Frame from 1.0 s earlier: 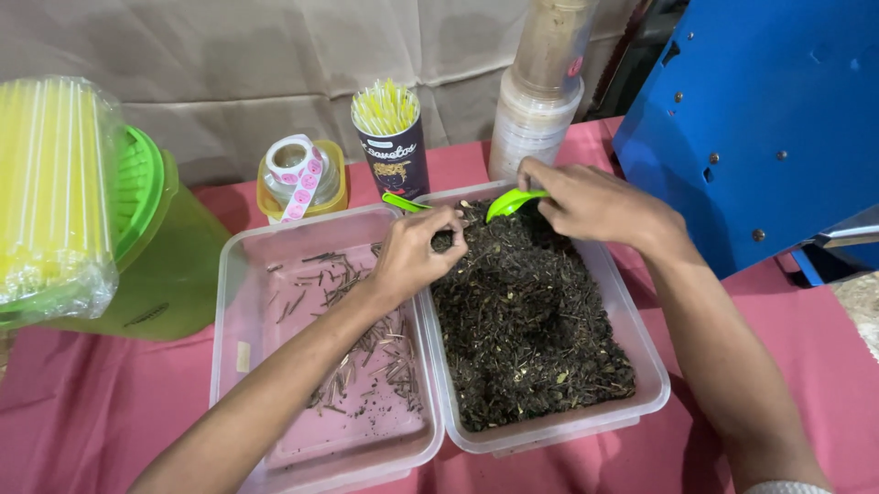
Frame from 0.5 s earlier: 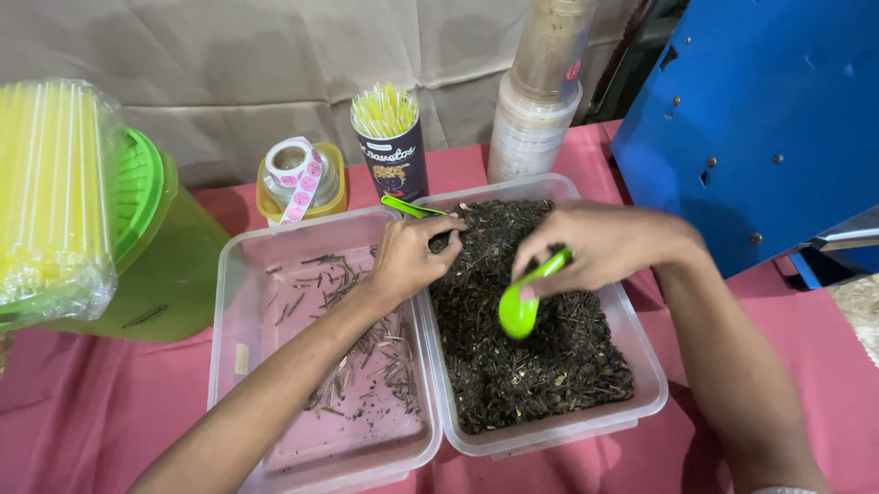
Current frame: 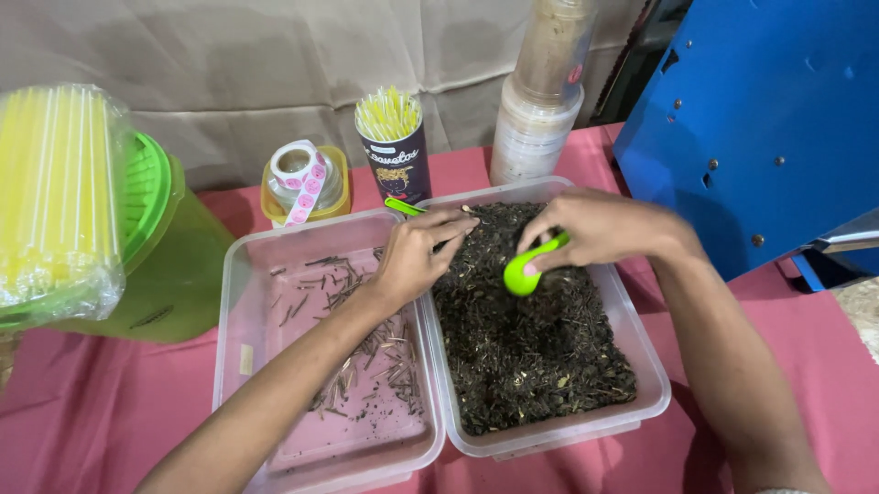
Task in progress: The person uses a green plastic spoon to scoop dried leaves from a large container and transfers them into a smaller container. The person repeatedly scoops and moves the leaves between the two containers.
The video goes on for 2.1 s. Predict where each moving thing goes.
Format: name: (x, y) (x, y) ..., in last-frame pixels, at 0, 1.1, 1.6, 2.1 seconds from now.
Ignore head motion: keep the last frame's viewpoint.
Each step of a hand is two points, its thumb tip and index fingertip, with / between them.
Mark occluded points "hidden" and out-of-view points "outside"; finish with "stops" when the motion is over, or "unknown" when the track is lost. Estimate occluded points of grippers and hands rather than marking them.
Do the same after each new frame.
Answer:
green plastic spoon: (532, 263) (525, 207) (549, 186) (546, 212)
right hand: (528, 269)/(512, 257) (525, 218)/(518, 200) (570, 203)/(556, 185) (575, 212)/(558, 212)

